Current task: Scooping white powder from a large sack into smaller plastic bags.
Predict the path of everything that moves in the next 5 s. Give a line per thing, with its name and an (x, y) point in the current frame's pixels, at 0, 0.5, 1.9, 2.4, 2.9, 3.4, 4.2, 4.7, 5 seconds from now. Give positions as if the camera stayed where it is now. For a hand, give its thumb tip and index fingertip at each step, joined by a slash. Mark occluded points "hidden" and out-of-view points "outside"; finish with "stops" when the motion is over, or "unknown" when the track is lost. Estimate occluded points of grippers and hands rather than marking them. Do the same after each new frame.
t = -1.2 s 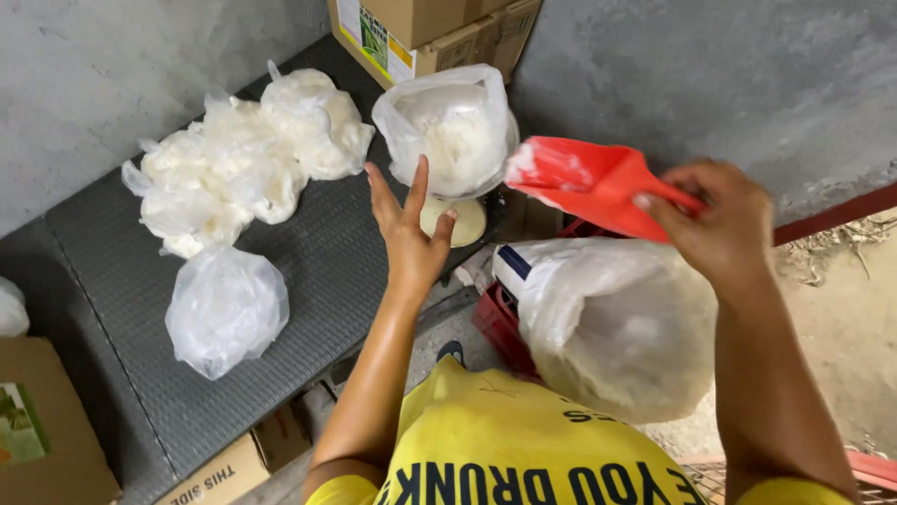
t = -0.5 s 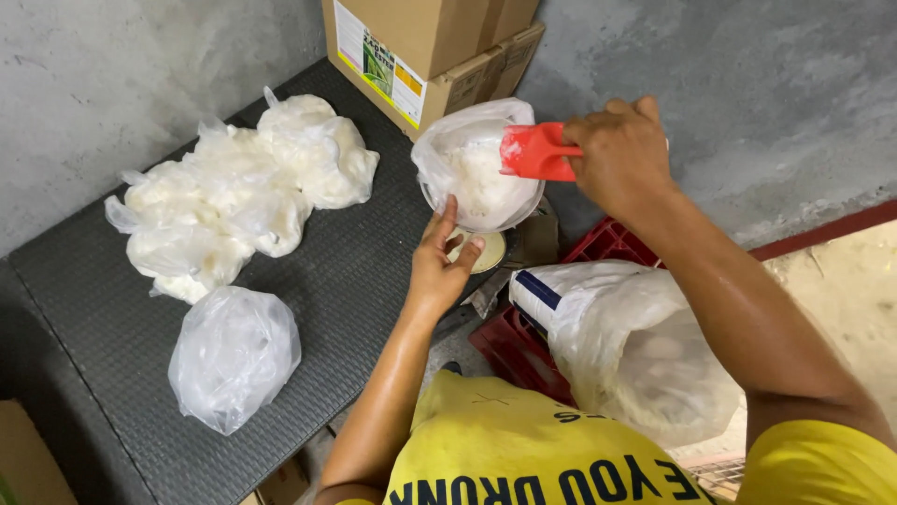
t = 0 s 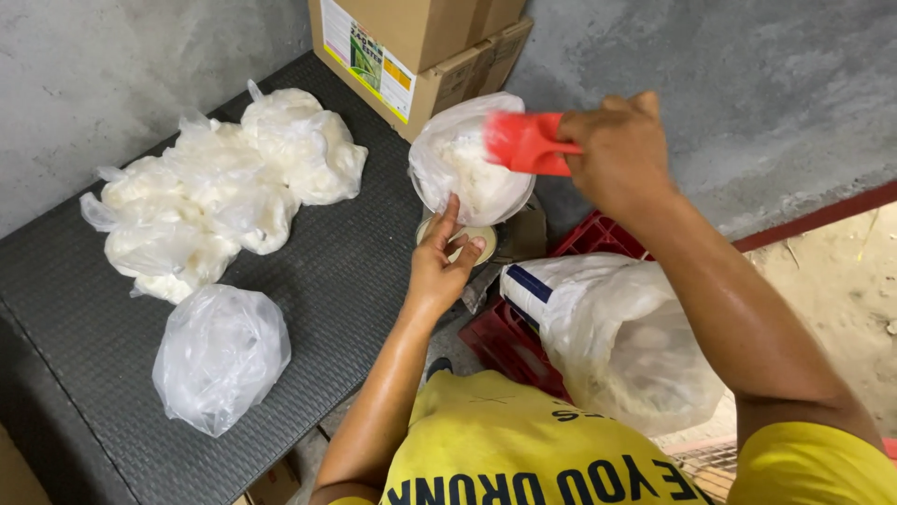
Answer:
red plastic scoop: (533, 143) (541, 151) (683, 376) (663, 406) (636, 408) (633, 421) (582, 333) (563, 332) (569, 336)
large white plastic-lined sack: (624, 341) (624, 341) (624, 341) (624, 341) (628, 372) (610, 354) (619, 342) (631, 354) (633, 352)
left hand: (481, 239)/(455, 195) (484, 239)/(460, 195) (578, 315)/(571, 264) (576, 359)/(600, 324) (567, 378)/(598, 345) (540, 374)/(553, 329) (536, 351)/(565, 305) (549, 365)/(575, 321) (550, 364)/(575, 320)
right hand: (571, 150)/(564, 137) (575, 162)/(557, 153) (708, 419)/(719, 413) (667, 437)/(677, 415) (636, 443)/(639, 412) (649, 465)/(640, 439) (592, 358)/(576, 344) (583, 359)/(566, 341) (591, 357)/(578, 330)

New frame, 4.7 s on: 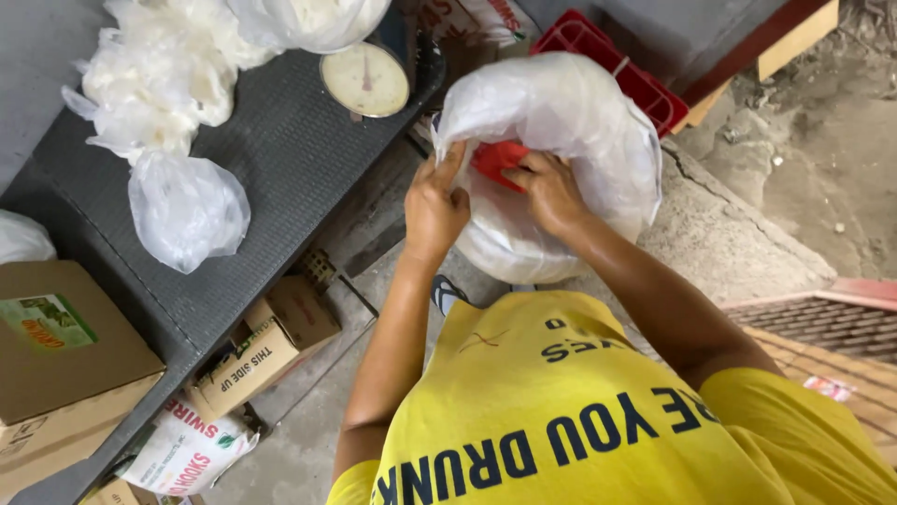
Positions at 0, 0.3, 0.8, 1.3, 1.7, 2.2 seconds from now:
red plastic scoop: (500, 161) (504, 164) (509, 171) (500, 167) (491, 163) (531, 185)
large white plastic-lined sack: (549, 166) (550, 161) (521, 147) (495, 145) (485, 148) (503, 158)
left hand: (451, 191)/(461, 136) (455, 191)/(462, 135) (461, 184)/(465, 131) (493, 186)/(536, 147) (435, 186)/(419, 132) (430, 197)/(422, 144)
right hand: (527, 187)/(505, 171) (532, 183)/(514, 156) (524, 188)/(518, 171) (491, 165)/(497, 144) (514, 180)/(522, 174) (563, 207)/(570, 201)

